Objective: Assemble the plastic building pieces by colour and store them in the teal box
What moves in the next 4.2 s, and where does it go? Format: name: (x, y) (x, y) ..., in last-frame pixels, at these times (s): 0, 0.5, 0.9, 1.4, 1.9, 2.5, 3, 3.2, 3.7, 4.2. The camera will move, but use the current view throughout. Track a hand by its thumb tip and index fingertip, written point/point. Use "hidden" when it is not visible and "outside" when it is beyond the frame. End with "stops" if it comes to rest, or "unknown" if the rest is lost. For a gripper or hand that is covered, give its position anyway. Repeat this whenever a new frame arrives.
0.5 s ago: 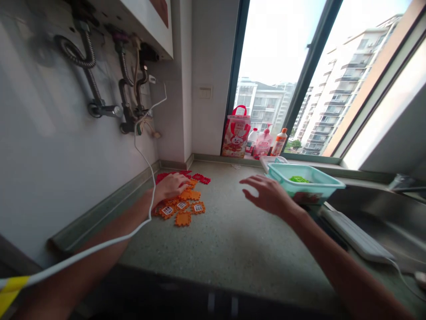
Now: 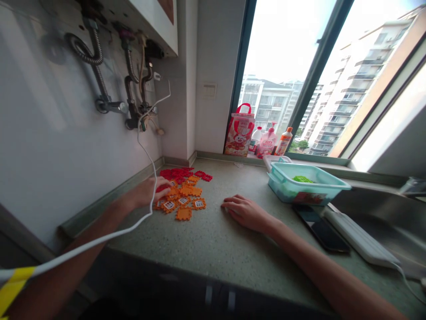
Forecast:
stack of orange tiles: hidden hidden hidden (228, 206) (230, 201) (231, 200) (232, 203) (233, 200) (243, 198) (241, 197)
left hand: (170, 192)/(172, 189) (191, 213)/(197, 205) (178, 187)/(180, 189) (189, 199)/(194, 196) (181, 215)/(178, 209) (179, 208)/(184, 200) (205, 196)/(201, 180) (211, 198)/(205, 185) (232, 198)/(229, 189) (204, 189)/(202, 188)
right hand: (231, 210)/(221, 207) (231, 213)/(221, 207) (216, 241)/(206, 222) (231, 216)/(227, 212) (227, 224)/(218, 214) (228, 225)/(218, 215) (233, 217)/(223, 198) (238, 210)/(232, 192) (249, 198)/(243, 198) (244, 208)/(246, 204)

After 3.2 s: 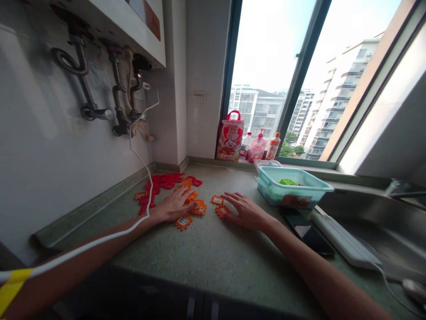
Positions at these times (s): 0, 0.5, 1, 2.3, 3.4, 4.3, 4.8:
stack of orange tiles: (218, 205) (230, 204) (228, 202) (218, 203) (213, 215) (217, 210) (216, 213)
stack of orange tiles: hidden hidden (190, 194) (190, 203) (193, 198) (203, 203) (194, 203)
left hand: (197, 204)/(193, 191) (217, 203)/(216, 195) (191, 195)/(190, 193) (186, 210)/(192, 201) (191, 206)/(195, 197) (201, 213)/(204, 202) (191, 211)/(197, 201)
right hand: (223, 215)/(218, 198) (235, 203)/(230, 203) (230, 213)/(233, 209) (221, 203)/(219, 200) (208, 220)/(208, 212) (214, 217)/(214, 208) (215, 221)/(213, 211)

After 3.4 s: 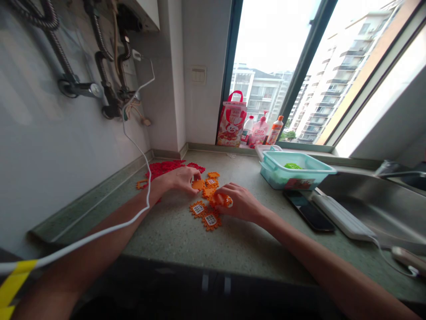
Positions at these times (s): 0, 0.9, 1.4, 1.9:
stack of orange tiles: (198, 185) (209, 190) (200, 190) (196, 189)
left hand: (197, 193)/(200, 183) (208, 199)/(210, 188) (198, 198)/(202, 187) (190, 196)/(199, 188)
right hand: (217, 206)/(216, 198) (223, 202)/(223, 194) (223, 206)/(221, 197) (225, 202)/(224, 193)

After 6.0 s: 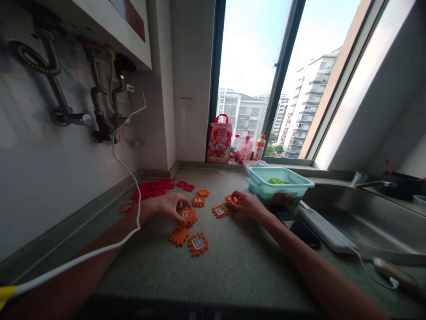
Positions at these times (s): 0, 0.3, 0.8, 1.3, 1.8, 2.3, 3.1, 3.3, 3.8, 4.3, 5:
stack of orange tiles: (233, 200) (234, 199) (235, 198) (241, 204) (246, 211) (239, 201) (235, 202) (234, 201) (226, 202) (219, 207) (210, 210)
stack of orange tiles: (188, 216) (189, 215) (190, 214) (190, 214) (190, 213) (191, 214) (192, 214) (192, 213) (194, 213) (196, 213) (203, 217)
right hand: (229, 203)/(232, 200) (231, 199)/(234, 197) (233, 199)/(235, 194) (241, 202)/(238, 195) (251, 219)/(244, 209) (242, 206)/(242, 200) (233, 203)/(238, 199) (230, 205)/(236, 199) (222, 207)/(225, 201) (217, 213)/(219, 204) (208, 220)/(208, 206)

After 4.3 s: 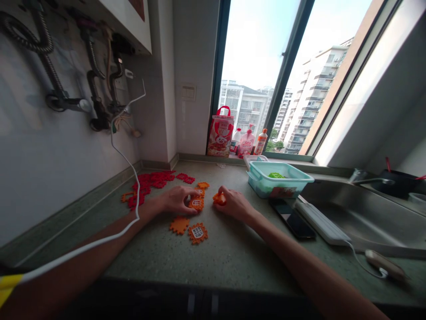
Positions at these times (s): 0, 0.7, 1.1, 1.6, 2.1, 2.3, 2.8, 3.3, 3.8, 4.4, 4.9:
stack of orange tiles: (219, 199) (210, 202) (207, 206) (225, 183) (276, 157) (283, 166) (280, 171) stops
orange tile with white window: (198, 193) (198, 193) (198, 193) (198, 193) (198, 193) (198, 193) (198, 193) (198, 194) (207, 201) (209, 202) (283, 162)
plain orange tile: (203, 186) (203, 186) (203, 186) (203, 186) (203, 186) (203, 186) (203, 186) (205, 187) (212, 198) (212, 202) (286, 161)
left hand: (196, 214)/(200, 199) (201, 217)/(207, 194) (194, 209)/(200, 192) (193, 189)/(196, 184) (193, 187)/(196, 181) (193, 187)/(196, 182) (194, 191)/(198, 187) (196, 200)/(196, 195) (207, 209)/(207, 197) (206, 209)/(208, 188) (195, 191)/(195, 184)
right hand: (217, 205)/(219, 196) (208, 211)/(208, 197) (205, 217)/(205, 200) (224, 191)/(224, 178) (272, 164)/(278, 156) (279, 172)/(283, 165) (267, 145)/(266, 139) (213, 190)/(207, 187) (218, 201)/(215, 196) (213, 208)/(211, 203) (282, 167)/(284, 162)

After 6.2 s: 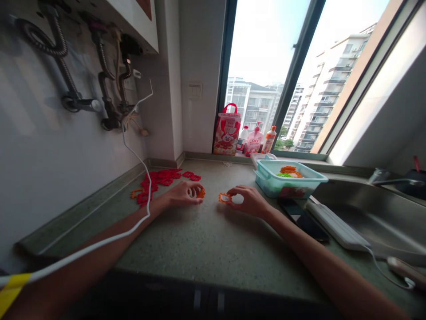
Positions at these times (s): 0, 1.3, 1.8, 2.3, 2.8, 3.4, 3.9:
orange tile with white window: (225, 197) (230, 198) (306, 168) hidden hidden hidden hidden
orange square tile: (201, 194) (229, 198) hidden hidden hidden hidden hidden
orange frame tile: (135, 195) hidden hidden (162, 195) (220, 204) (288, 171) (292, 173)
left hand: (200, 203)/(202, 196) (166, 189)/(164, 175) (135, 195)/(138, 194) (156, 203)/(160, 184) (221, 210)/(222, 195) (182, 173)/(180, 166) unknown
right hand: (227, 204)/(227, 199) (236, 204)/(230, 195) (300, 171)/(305, 168) (298, 171)/(301, 168) (225, 213)/(219, 203) (280, 168)/(283, 158) (289, 168)/(285, 163)

